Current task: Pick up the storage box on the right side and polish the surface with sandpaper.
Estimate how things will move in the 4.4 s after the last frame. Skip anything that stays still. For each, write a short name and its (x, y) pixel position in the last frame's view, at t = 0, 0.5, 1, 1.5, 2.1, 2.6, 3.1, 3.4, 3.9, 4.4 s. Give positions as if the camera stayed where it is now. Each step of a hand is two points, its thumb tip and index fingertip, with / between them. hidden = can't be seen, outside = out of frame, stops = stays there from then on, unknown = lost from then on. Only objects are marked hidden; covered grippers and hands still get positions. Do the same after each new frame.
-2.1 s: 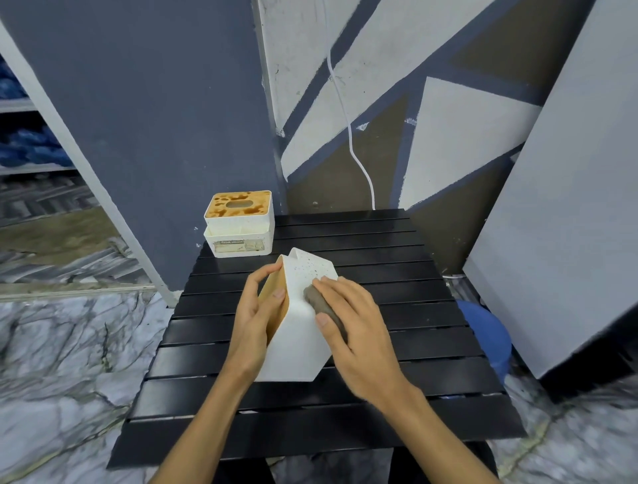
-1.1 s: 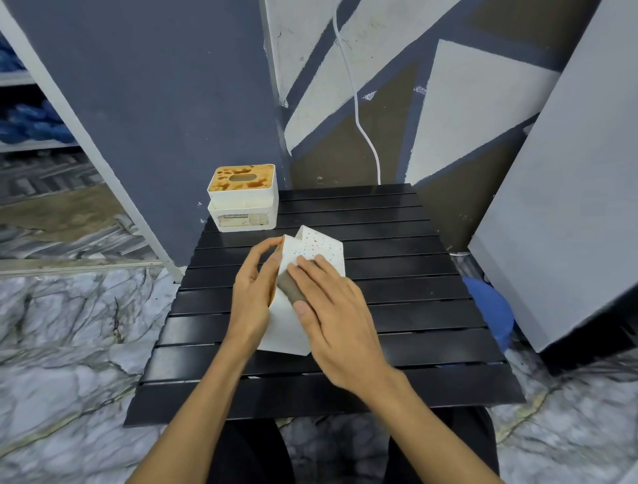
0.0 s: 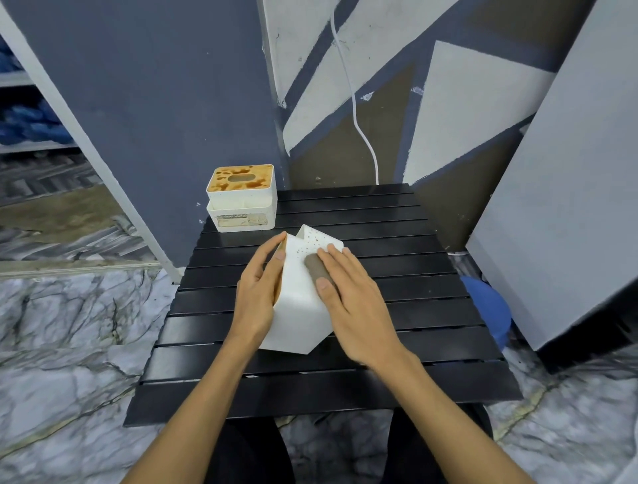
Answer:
gray-brown folded sandpaper: (318, 271) (321, 267) (327, 265) (310, 270) (304, 248) (304, 243) (323, 241) (327, 258) (320, 249) (327, 229)
left hand: (281, 249)/(288, 234) (281, 249)/(289, 233) (292, 249)/(299, 233) (287, 249)/(296, 233) (296, 250)/(300, 233) (294, 249)/(300, 232) (295, 248)/(303, 233) (291, 248)/(299, 234) (291, 248)/(299, 235) (294, 244)/(295, 249)
right hand: (321, 278)/(320, 248) (327, 271)/(322, 245) (335, 271)/(327, 245) (317, 278)/(308, 250) (311, 251)/(303, 231) (311, 248)/(305, 225) (330, 247)/(326, 224) (336, 263)/(327, 237) (328, 253)/(322, 228) (332, 234)/(323, 217)

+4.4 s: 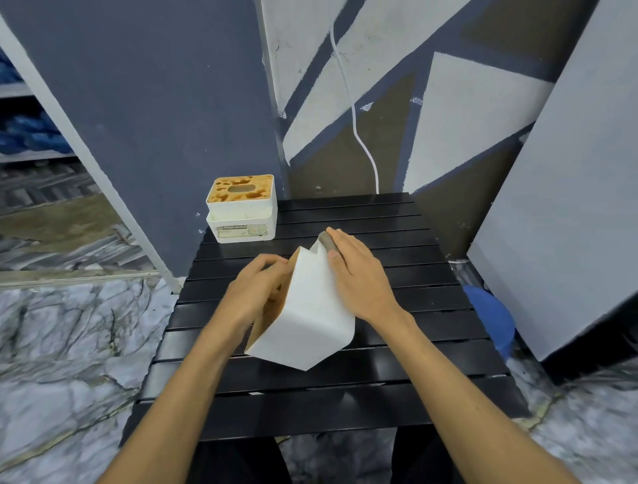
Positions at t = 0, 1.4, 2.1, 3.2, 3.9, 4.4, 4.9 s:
white storage box with plain wooden lid: (305, 308) (289, 316) (281, 318) (289, 319) stops
gray-brown folded sandpaper: (328, 242) (326, 301) (297, 317) (310, 294) (301, 305) (305, 294) (310, 287)
left hand: (295, 260)/(295, 263) (269, 285)/(269, 269) (260, 277)/(270, 259) (269, 272)/(280, 256) stops
right hand: (333, 248)/(324, 230) (328, 304)/(320, 277) (301, 322)/(296, 288) (321, 301)/(315, 269) (311, 311)/(303, 278) (313, 303)/(310, 268) (318, 293)/(313, 263)

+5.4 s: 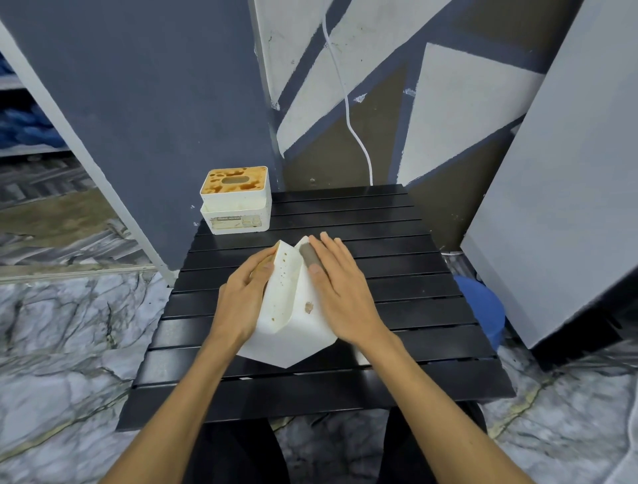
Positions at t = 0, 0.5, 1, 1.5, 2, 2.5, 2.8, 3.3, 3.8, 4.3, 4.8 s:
white storage box with plain wooden lid: (287, 306) (290, 306) (292, 305) (296, 305) (303, 303) (280, 302) (275, 304) stops
gray-brown folded sandpaper: (310, 256) (318, 255) (317, 248) (325, 245) (326, 245) (310, 250) (313, 270) (310, 266) (307, 281) (313, 277) (311, 271)
left hand: (270, 259)/(280, 242) (271, 260)/(281, 243) (269, 260)/(279, 244) (271, 258)/(281, 242) (279, 258)/(288, 240) (289, 264)/(292, 247) (291, 270)/(289, 251) (289, 275)/(291, 255) (286, 271)/(286, 251) stops
right hand: (316, 261)/(312, 236) (322, 261)/(320, 235) (321, 254)/(318, 233) (327, 245)/(317, 232) (320, 229)/(312, 248) (313, 245)/(306, 247) (312, 274)/(316, 247) (307, 277)/(315, 251) (308, 288)/(312, 261) (308, 285)/(301, 272) (309, 280)/(303, 262)

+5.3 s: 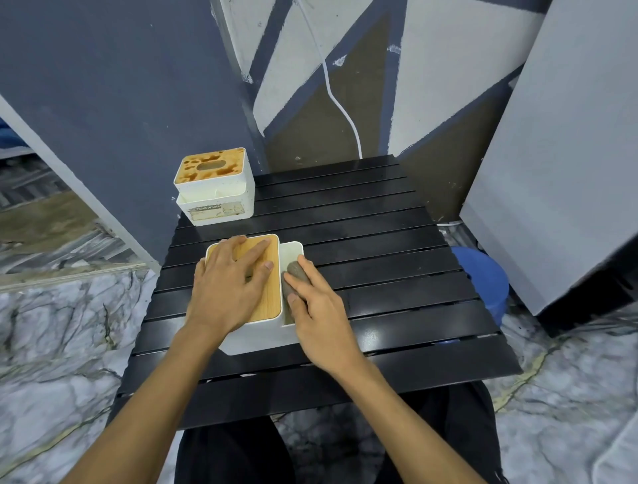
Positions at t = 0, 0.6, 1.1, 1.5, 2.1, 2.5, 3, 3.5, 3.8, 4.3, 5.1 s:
white storage box with plain wooden lid: (256, 295) (257, 295) (257, 294) (256, 294) (260, 293) (262, 293) (258, 292) (260, 292) (260, 293) (269, 289) (265, 293)
gray-brown folded sandpaper: (295, 276) (297, 301) (297, 266) (295, 275) (290, 257) (284, 236) (292, 278) (299, 301) (307, 298) (341, 294) (355, 324)
left hand: (265, 259)/(263, 239) (265, 256)/(258, 238) (264, 256)/(260, 238) (266, 256)/(261, 236) (265, 255)/(262, 236) (266, 255)/(264, 237) (263, 255)/(259, 235) (264, 254)/(261, 234) (265, 255)/(263, 235) (270, 253)/(268, 232) (270, 259)/(281, 238)
right hand: (294, 290)/(286, 267) (292, 316)/(284, 290) (295, 271)/(296, 244) (294, 286)/(299, 256) (290, 257)/(290, 232) (288, 238)/(284, 218) (296, 284)/(295, 254) (305, 299)/(300, 270) (313, 297)/(307, 265) (337, 313)/(335, 280) (294, 281)/(287, 242)

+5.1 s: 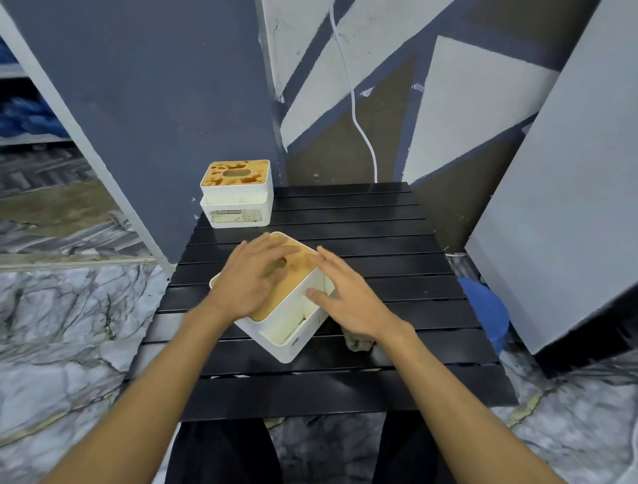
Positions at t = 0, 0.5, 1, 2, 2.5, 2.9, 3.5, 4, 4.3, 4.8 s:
white storage box with plain wooden lid: (278, 297) (278, 296) (293, 273) (343, 221) (373, 197) (376, 190) stops
left hand: (287, 266)/(298, 248) (286, 333)/(280, 288) (265, 304)/(263, 270) (318, 240)/(316, 213) (351, 211)/(350, 188) (357, 204)/(355, 183) (359, 202)/(356, 180) (359, 202)/(356, 180) (353, 199)/(349, 178) (268, 193)/(262, 177)
right hand: (308, 289)/(305, 252) (299, 318)/(311, 259) (310, 300)/(323, 260) (367, 239)/(372, 210) (394, 210)/(400, 185) (398, 202)/(404, 177) (398, 199)/(404, 175) (400, 199)/(404, 174) (396, 194)/(399, 175) (306, 194)/(308, 176)

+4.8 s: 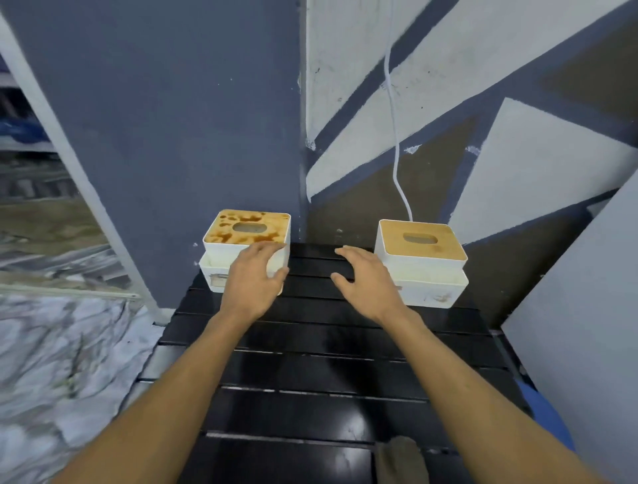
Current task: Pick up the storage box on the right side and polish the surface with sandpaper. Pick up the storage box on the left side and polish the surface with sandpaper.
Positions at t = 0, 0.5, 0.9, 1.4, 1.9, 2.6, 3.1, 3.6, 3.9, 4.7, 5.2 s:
white storage box with stained wooden lid: (246, 248) (248, 252) (247, 252) (258, 275) (282, 329) (328, 434) (333, 456) (330, 457) (329, 443) (326, 435) (330, 435)
gray-brown folded sandpaper: (401, 462) (401, 462) (401, 462) (401, 462) (401, 462) (401, 462) outside (464, 459) (384, 416) (358, 400) (360, 384)
left hand: (285, 264)/(280, 241) (230, 262)/(217, 232) (223, 270)/(213, 240) (236, 299)/(224, 267) (254, 370)/(242, 326) outside/(278, 461) outside outside/(273, 480) (299, 397)/(259, 355) (306, 400)/(271, 357) (308, 403)/(276, 358)
right hand: (333, 272)/(337, 246) (268, 272)/(277, 235) (266, 275)/(271, 240) (280, 298)/(288, 264) (310, 372)/(319, 326) outside/(389, 468) outside/(397, 451) (471, 482)/(464, 438) (389, 446)/(381, 396) (362, 443)/(368, 379) (360, 417)/(368, 365)

